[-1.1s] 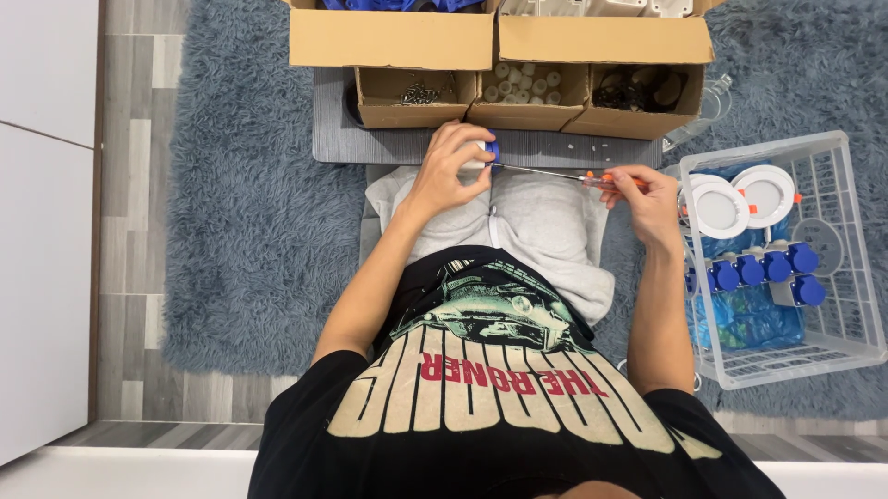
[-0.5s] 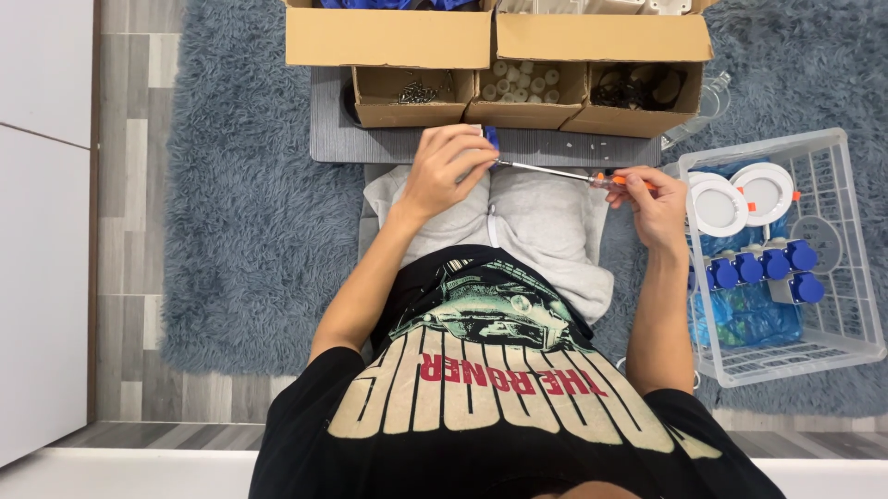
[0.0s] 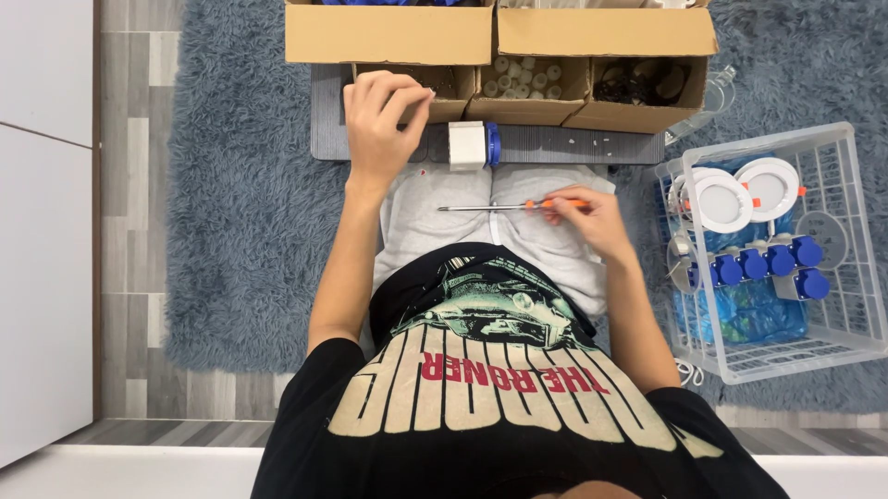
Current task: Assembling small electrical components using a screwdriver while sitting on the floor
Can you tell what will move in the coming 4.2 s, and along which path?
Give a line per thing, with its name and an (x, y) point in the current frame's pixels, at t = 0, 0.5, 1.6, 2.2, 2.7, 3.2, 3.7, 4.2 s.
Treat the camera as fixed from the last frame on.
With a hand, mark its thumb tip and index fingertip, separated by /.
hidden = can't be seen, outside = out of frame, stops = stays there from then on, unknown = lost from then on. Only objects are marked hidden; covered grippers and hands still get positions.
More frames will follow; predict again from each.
orange-handled screwdriver: (513, 207) (496, 215) (497, 216) (508, 225) stops
blue socket cap with black insert: (493, 144) (490, 146) (475, 138) (481, 199) (501, 219) (465, 194) (437, 182) (405, 180)
left hand: (430, 97)/(429, 97) (485, 175)/(501, 142) (480, 167)/(491, 134) (502, 220)/(486, 190) (515, 242)/(501, 212) (482, 222)/(452, 187) (428, 187)/(429, 165) (388, 170)/(409, 163)
right hand: (554, 206)/(546, 195) (517, 228)/(517, 210) (518, 231)/(518, 216) (523, 227)/(520, 211) (516, 199)/(512, 196) (676, 122)/(672, 119) (518, 228)/(518, 215) (528, 246)/(524, 231)

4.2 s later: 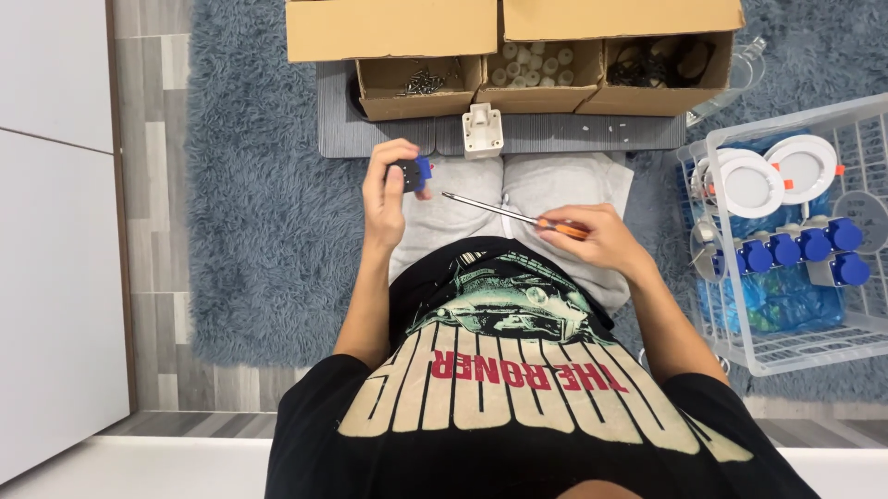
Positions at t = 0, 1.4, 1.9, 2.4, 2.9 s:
orange-handled screwdriver: (519, 216) (519, 221) (514, 223) (509, 227) (501, 231)
blue socket cap with black insert: (412, 173) (430, 191) stops
left hand: (396, 164)/(417, 156) (444, 177)/(442, 181) (449, 180)/(440, 182) (448, 180)/(442, 189) (441, 175)/(436, 184)
right hand: (544, 235)/(539, 219) (540, 239)/(537, 224) (532, 241)/(529, 223) (532, 246)/(527, 232) (527, 247)/(513, 246)

